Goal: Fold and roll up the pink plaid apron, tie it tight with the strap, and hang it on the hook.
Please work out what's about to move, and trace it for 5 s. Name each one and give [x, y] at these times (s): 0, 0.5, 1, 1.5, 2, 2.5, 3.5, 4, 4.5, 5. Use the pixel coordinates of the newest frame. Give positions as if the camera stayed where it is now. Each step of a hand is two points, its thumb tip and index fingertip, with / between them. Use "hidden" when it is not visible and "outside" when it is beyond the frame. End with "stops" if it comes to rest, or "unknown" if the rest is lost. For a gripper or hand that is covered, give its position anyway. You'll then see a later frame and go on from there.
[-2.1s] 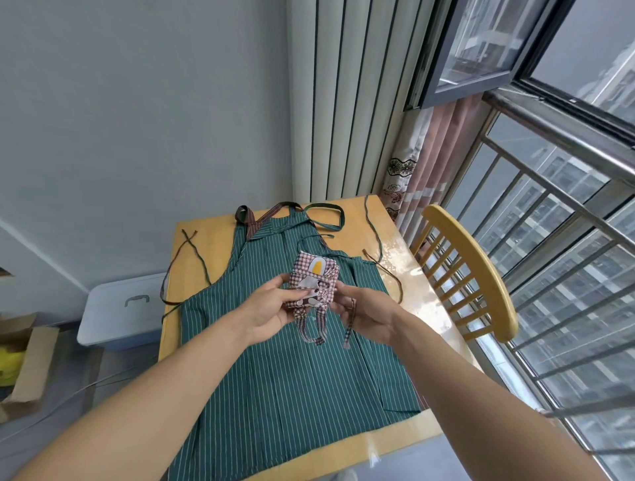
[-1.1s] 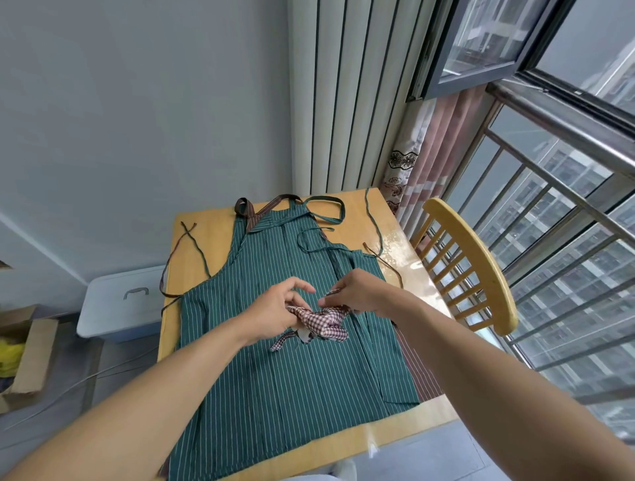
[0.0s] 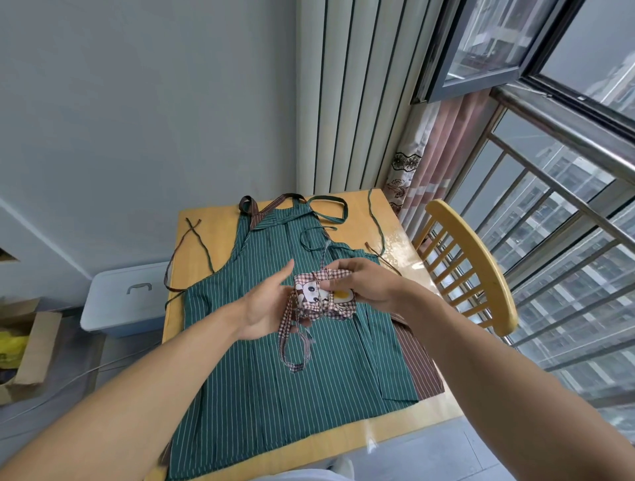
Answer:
pink plaid apron: [323, 295] [333, 292] [340, 286] [335, 277] [341, 250] [326, 285] [325, 309] [322, 310] [323, 297] [318, 315]
left hand: [300, 264]/[324, 296] [304, 276]/[320, 297] [288, 286]/[279, 257] [312, 279]/[330, 299] [277, 252]/[279, 267] [310, 264]/[317, 267] [278, 276]/[282, 295] [300, 287]/[307, 290] [343, 358]/[347, 325] [320, 313]/[306, 287]
right hand: [322, 287]/[323, 279] [328, 275]/[325, 283] [334, 274]/[329, 278] [330, 263]/[322, 272] [341, 249]/[334, 255] [322, 272]/[329, 259] [312, 296]/[317, 290] [312, 297]/[317, 291] [310, 290]/[313, 291] [304, 294]/[306, 291]

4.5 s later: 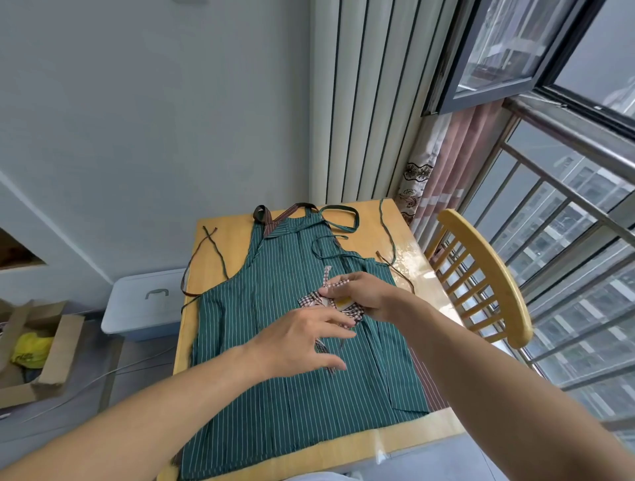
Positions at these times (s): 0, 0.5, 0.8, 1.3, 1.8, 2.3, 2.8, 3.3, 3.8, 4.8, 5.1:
pink plaid apron: [332, 303] [327, 320] [306, 298] [318, 314] [318, 334] [297, 295] [308, 302] [311, 326] [311, 357] [315, 364] [318, 364]
left hand: [350, 362]/[355, 330] [328, 317]/[316, 293] [304, 295]/[300, 283] [314, 320]/[313, 279] [313, 337]/[311, 310] [297, 292]/[288, 295] [310, 291]/[305, 297] [272, 305]/[283, 315] [297, 339]/[305, 345] [307, 353]/[306, 364] [307, 354]/[306, 365]
right hand: [319, 295]/[323, 297] [313, 299]/[315, 297] [349, 276]/[352, 304] [328, 305]/[318, 314] [328, 306]/[320, 319] [349, 268]/[339, 277] [311, 278]/[313, 305] [313, 314]/[322, 324] [312, 344]/[319, 356] [343, 354]/[343, 359] [350, 356]/[356, 363]

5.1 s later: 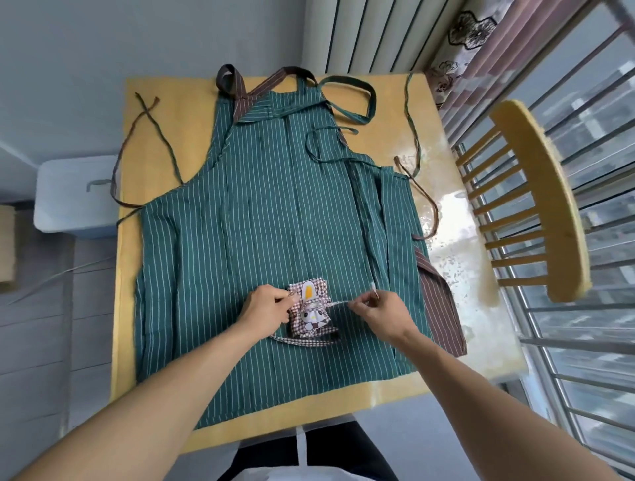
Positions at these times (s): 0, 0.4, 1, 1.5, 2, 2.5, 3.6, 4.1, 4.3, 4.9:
pink plaid apron: [310, 308] [310, 310] [309, 315] [306, 313] [317, 268] [314, 227] [292, 279] [297, 311] stops
left hand: [296, 297]/[294, 309] [297, 300]/[299, 300] [299, 299]/[295, 309] [292, 292]/[296, 302] [299, 255]/[313, 254] [293, 210]/[308, 210] [274, 269]/[285, 263] [285, 301]/[291, 305] [274, 290]/[278, 291] [272, 294]/[275, 310]
right hand: [352, 302]/[358, 310] [376, 276]/[373, 284] [278, 330]/[272, 335] [303, 317]/[323, 316] [319, 269]/[331, 264] [260, 276]/[259, 239] [341, 270]/[340, 281] [293, 308]/[301, 312] [294, 311]/[299, 311] [289, 316]/[308, 297]

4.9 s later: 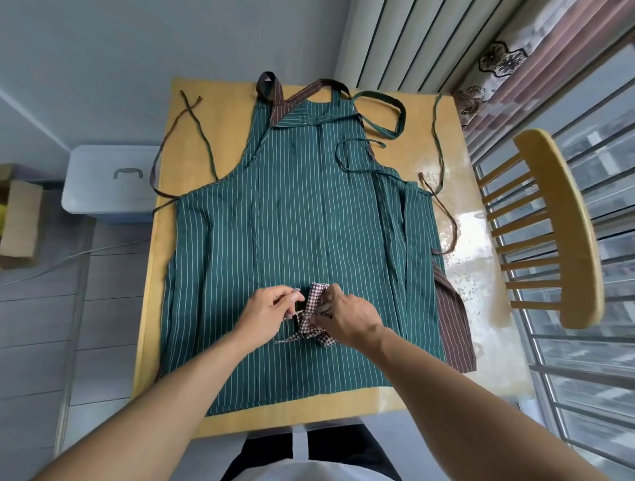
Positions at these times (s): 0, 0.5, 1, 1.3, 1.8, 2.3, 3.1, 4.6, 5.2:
left hand: [297, 292]/[300, 307] [319, 286]/[319, 289] [322, 295]/[325, 296] [313, 290]/[316, 293] [314, 279]/[316, 286] [316, 283]/[317, 289] [314, 288]/[319, 291] [320, 293]/[324, 293] [322, 302]/[326, 294]
right hand: [310, 315]/[328, 299] [313, 315]/[320, 304] [331, 295]/[323, 290] [326, 309]/[323, 310] [328, 336]/[323, 335] [320, 329]/[321, 325] [320, 299]/[323, 296] [316, 293]/[315, 284] [320, 296]/[324, 293]

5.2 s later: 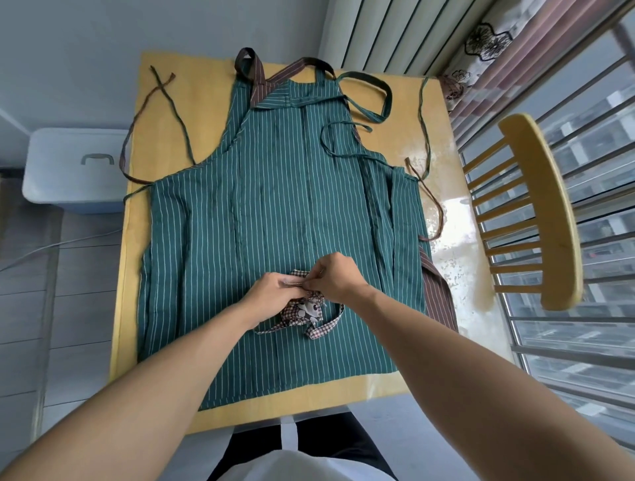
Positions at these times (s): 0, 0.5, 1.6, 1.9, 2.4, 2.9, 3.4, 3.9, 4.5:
pink plaid apron: [304, 304] [307, 303] [302, 306] [304, 301] [304, 300] [305, 299] [315, 289] [323, 295] [320, 303]
left hand: [309, 291]/[312, 283] [303, 278]/[301, 301] [291, 276]/[293, 292] [291, 281]/[294, 297] [291, 282]/[285, 304] [285, 274]/[285, 292] [273, 278]/[291, 283] [317, 283]/[322, 284] [327, 289]/[324, 292]
right hand: [306, 286]/[311, 282] [319, 279]/[319, 277] [310, 288]/[308, 295] [312, 295]/[317, 290] [317, 284]/[322, 286] [317, 284]/[319, 281] [340, 276]/[318, 275] [344, 278]/[340, 292] [313, 279]/[318, 281]

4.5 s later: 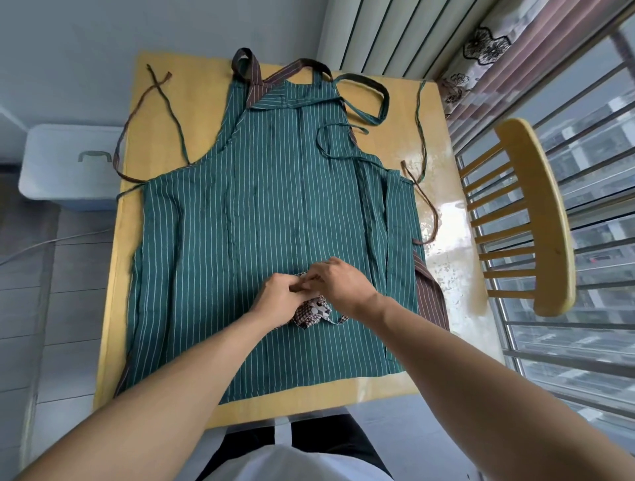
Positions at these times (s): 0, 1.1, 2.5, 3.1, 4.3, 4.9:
pink plaid apron: [312, 305] [307, 298] [319, 298] [321, 296] [337, 224] [427, 222]
left hand: [319, 292]/[316, 294] [298, 299]/[303, 291] [325, 291]/[323, 288] [322, 293]/[312, 291] [328, 194]/[334, 215] [410, 217]/[411, 225]
right hand: [305, 281]/[310, 283] [314, 293]/[305, 294] [318, 276]/[326, 284] [324, 279]/[345, 268] [368, 216]/[357, 233] [403, 355]/[421, 289]

